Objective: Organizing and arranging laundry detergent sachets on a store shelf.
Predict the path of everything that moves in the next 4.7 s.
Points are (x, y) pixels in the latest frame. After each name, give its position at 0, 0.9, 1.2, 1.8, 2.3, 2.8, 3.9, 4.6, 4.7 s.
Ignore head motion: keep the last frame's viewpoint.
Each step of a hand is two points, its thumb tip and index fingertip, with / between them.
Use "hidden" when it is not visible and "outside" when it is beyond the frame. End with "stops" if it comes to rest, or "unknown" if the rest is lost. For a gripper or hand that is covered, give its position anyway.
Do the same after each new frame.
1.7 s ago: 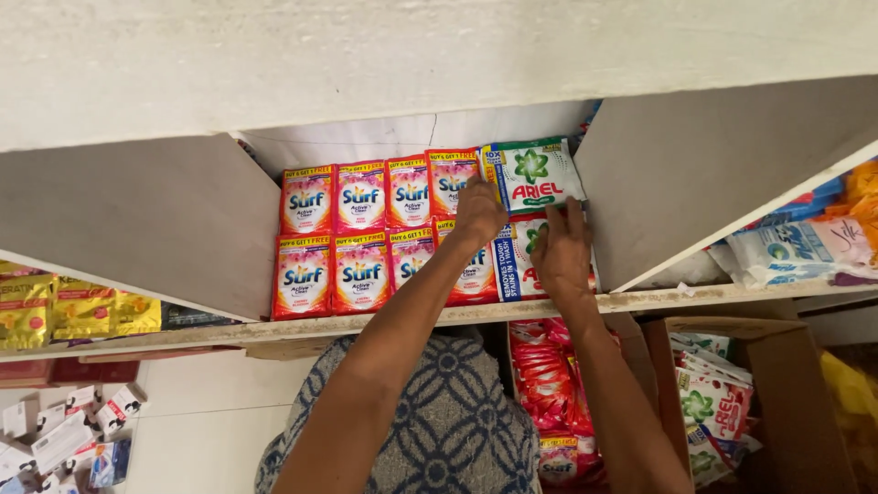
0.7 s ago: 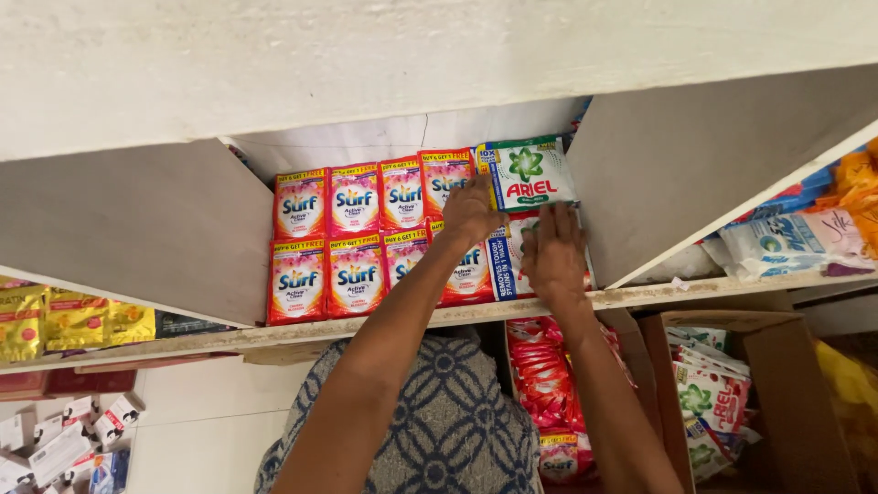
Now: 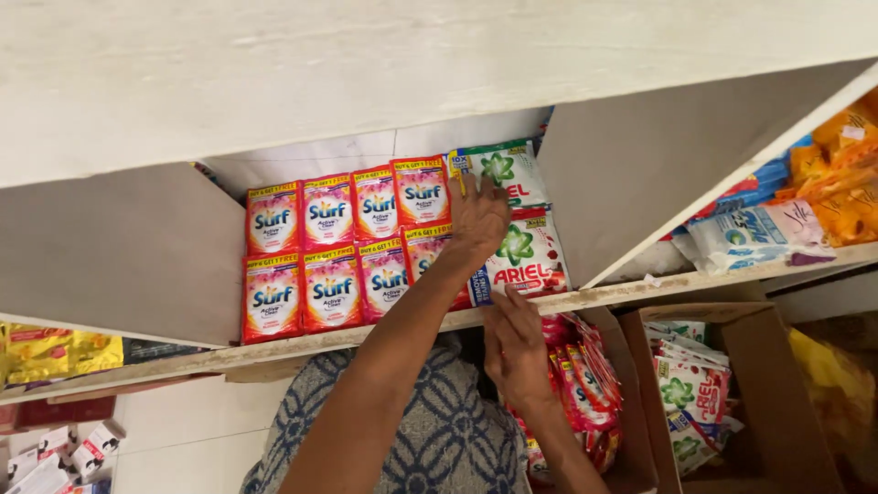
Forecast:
red and white Ariel detergent sachet: (691, 443) (691, 443) (691, 443) (691, 443) (691, 443) (691, 443) (691, 443) (702, 430) (707, 426)
left hand: (502, 202)/(496, 196) (514, 201)/(528, 195) (520, 209)/(522, 198) (514, 208)/(520, 197) (514, 209)/(519, 199) (524, 207)/(511, 171) (651, 405)/(659, 396) (650, 454)/(644, 424) (633, 448)/(629, 423)
right hand: (492, 326)/(488, 311) (556, 374)/(556, 355) (564, 376)/(561, 359) (569, 382)/(570, 364) (570, 378)/(570, 361) (581, 382)/(582, 366) (650, 379)/(646, 374) (664, 406)/(693, 385) (666, 407)/(689, 386)

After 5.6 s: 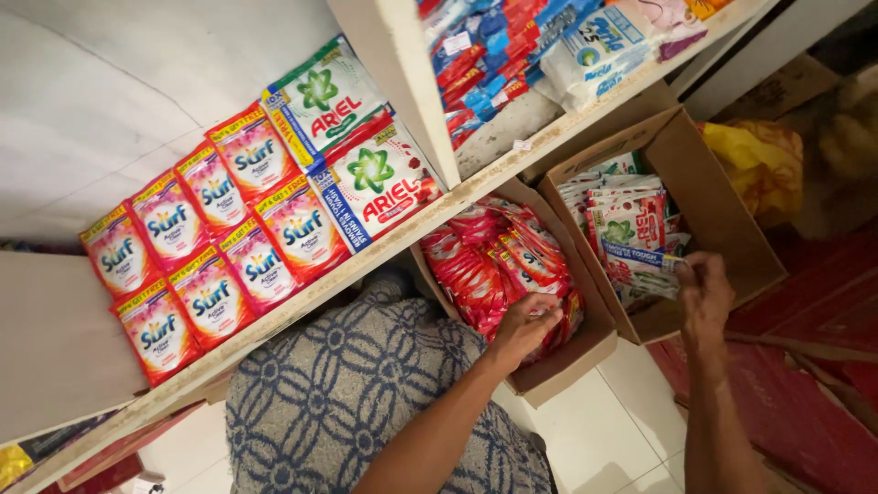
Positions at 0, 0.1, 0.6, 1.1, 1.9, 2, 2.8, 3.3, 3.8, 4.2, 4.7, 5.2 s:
red and white Ariel detergent sachet: (643, 272) (651, 271) (583, 268) (501, 294) (461, 315) (447, 295) (431, 290) (412, 302) (404, 286) (407, 302) (406, 289) (402, 296)
left hand: (559, 313)/(556, 303) (561, 312)/(559, 304) (529, 275)/(541, 267) (447, 268)/(464, 274) (410, 271)/(428, 265) (401, 287)/(390, 237) (422, 297)/(410, 290) (407, 299)/(401, 288) (389, 289)/(390, 280) (405, 290)/(407, 270) (404, 291)/(400, 273) (409, 296)/(407, 282)
right hand: (684, 264)/(688, 266) (696, 265)/(698, 270) (646, 276)/(658, 270) (541, 285)/(537, 266) (486, 306)/(483, 300) (482, 306)/(481, 303) (436, 284)/(437, 280) (424, 319)/(411, 305) (425, 289)/(424, 265) (413, 300)/(415, 289) (419, 294)/(414, 278) (408, 295)/(402, 282)

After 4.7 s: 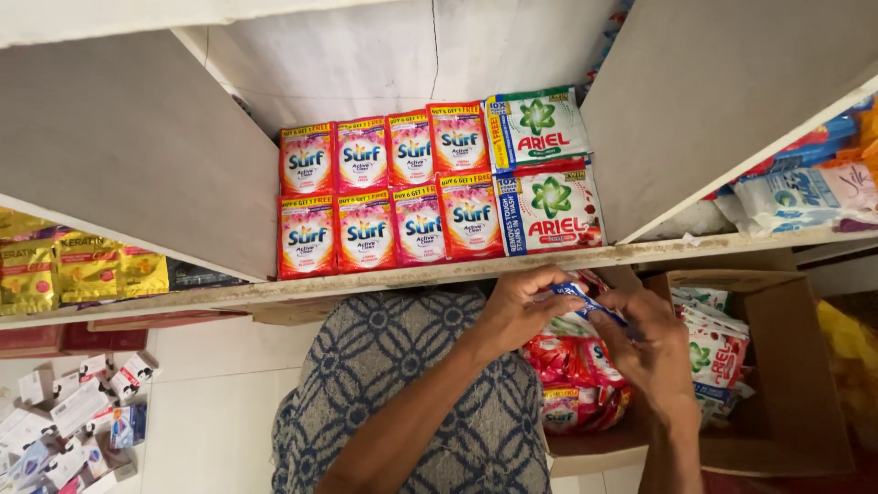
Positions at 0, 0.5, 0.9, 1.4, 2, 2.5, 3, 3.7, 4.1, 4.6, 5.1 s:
red and white Ariel detergent sachet: (580, 307) (570, 312) (572, 314) (574, 318) (581, 316) (584, 319) (578, 320) (574, 310) (583, 325) (584, 325) (552, 303)
left hand: (579, 308)/(580, 292) (572, 314)/(578, 302) (566, 305)/(565, 295) (567, 309)/(568, 296) (572, 321)/(566, 313) (572, 317)/(567, 317) (580, 332)/(573, 312) (577, 309)/(577, 301) (553, 296)/(564, 293) (544, 292)/(541, 289) (526, 301)/(527, 282)
right hand: (595, 317)/(601, 302) (586, 313)/(591, 300) (600, 325)/(605, 314) (599, 320)/(603, 306) (603, 325)/(605, 311) (605, 324)/(607, 306) (598, 322)/(600, 313) (601, 316)/(610, 310) (623, 336)/(628, 326) (634, 336)/(635, 326) (592, 312)/(589, 302)

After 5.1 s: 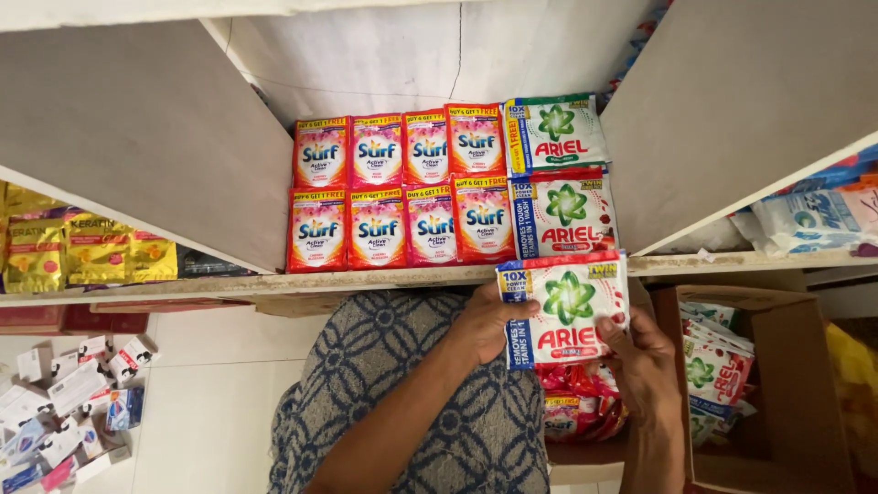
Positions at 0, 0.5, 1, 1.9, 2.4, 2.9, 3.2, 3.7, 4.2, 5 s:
red and white Ariel detergent sachet: (564, 310) (552, 292) (564, 215) (568, 212) (558, 205) stops
red and white Ariel detergent sachet: (715, 375) (715, 375) (715, 375) (715, 375) (715, 375) (715, 375) (715, 375) (715, 375) (715, 375) (737, 353)
left hand: (537, 307)/(538, 287) (519, 299)/(513, 251) (528, 226)/(515, 172) (545, 230)/(536, 188) (545, 232)/(535, 190) (551, 245)/(539, 209) (597, 318)/(600, 277) (640, 435)/(659, 391) (627, 441)/(637, 404) (618, 427)/(624, 396)
right hand: (604, 321)/(600, 311) (602, 318)/(605, 305) (606, 252)/(613, 228) (579, 245)/(591, 233) (579, 299)/(582, 290) (575, 340)/(577, 341) (596, 351)/(597, 343) (701, 381)/(709, 371) (674, 385)/(704, 375) (692, 384)/(746, 381)

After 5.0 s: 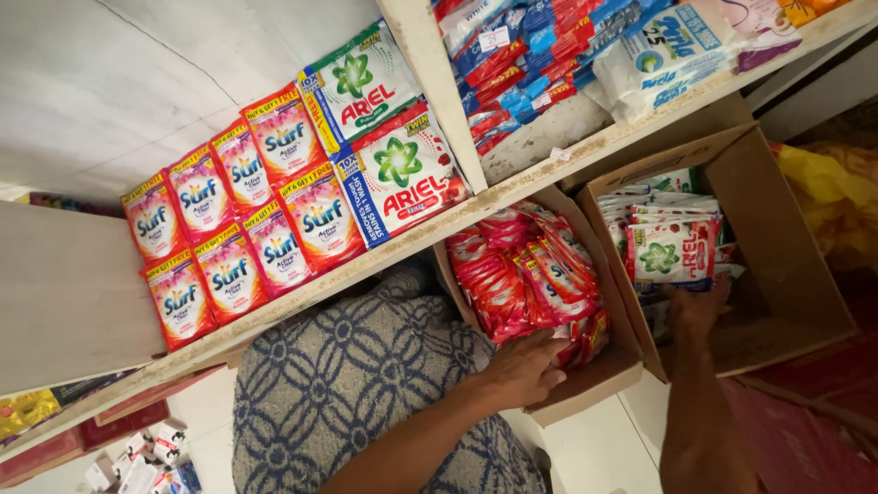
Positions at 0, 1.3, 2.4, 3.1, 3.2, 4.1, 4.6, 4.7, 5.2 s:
red and white Ariel detergent sachet: (671, 254) (662, 264) (384, 393) (373, 361) (346, 390) (346, 365) (334, 377) (328, 381) (325, 377)
left hand: (560, 379)/(564, 341) (559, 374)/(562, 339) (419, 347)/(448, 319) (422, 342)/(433, 324) (407, 362)/(424, 338) (388, 308)/(405, 298) (395, 319)/(412, 306) (392, 320)/(410, 307) (406, 338)/(417, 321)
right hand: (666, 286)/(720, 264) (688, 282)/(692, 280) (512, 347)/(523, 298) (490, 338)/(494, 316) (485, 362)/(484, 328) (498, 325)/(493, 323) (476, 331)/(479, 324) (474, 336)/(476, 327) (464, 329)/(469, 321)

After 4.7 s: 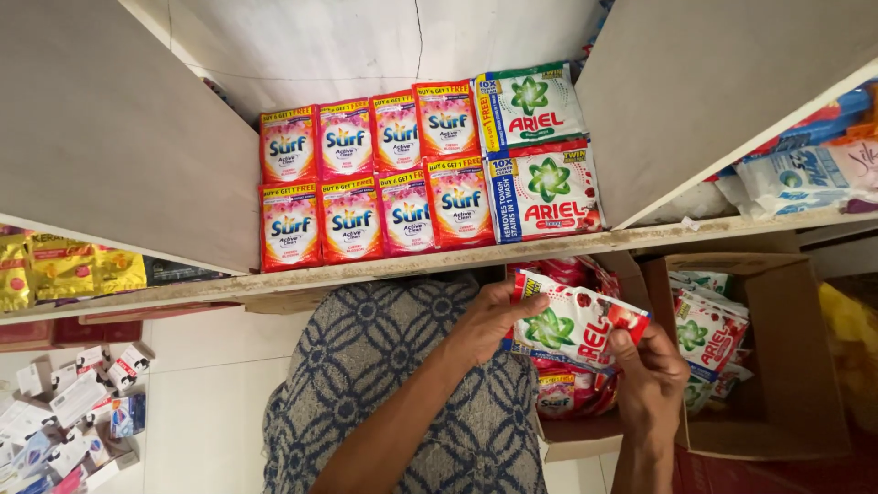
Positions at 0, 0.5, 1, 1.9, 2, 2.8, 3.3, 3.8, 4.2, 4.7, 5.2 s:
red and white Ariel detergent sachet: (575, 322) (570, 319) (565, 317) (569, 320) (572, 325) (569, 327) (569, 311) (533, 296) (531, 282) (519, 272) (515, 257)
left hand: (543, 302)/(551, 296) (549, 320)/(552, 310) (565, 316)/(563, 297) (571, 316)/(569, 305) (571, 320)/(571, 309) (541, 278)/(547, 275) (503, 304)/(505, 290) (502, 291)/(511, 279) (490, 268)/(492, 261) (492, 288)/(490, 254) (486, 275)/(483, 238)
right hand: (618, 333)/(617, 327) (610, 325)/(611, 320) (588, 325)/(591, 312) (586, 325)/(592, 310) (592, 319)/(596, 310) (602, 334)/(605, 319) (604, 323)/(609, 307) (579, 320)/(563, 302) (581, 320)/(575, 309) (558, 313)/(560, 304) (561, 297)/(579, 279)

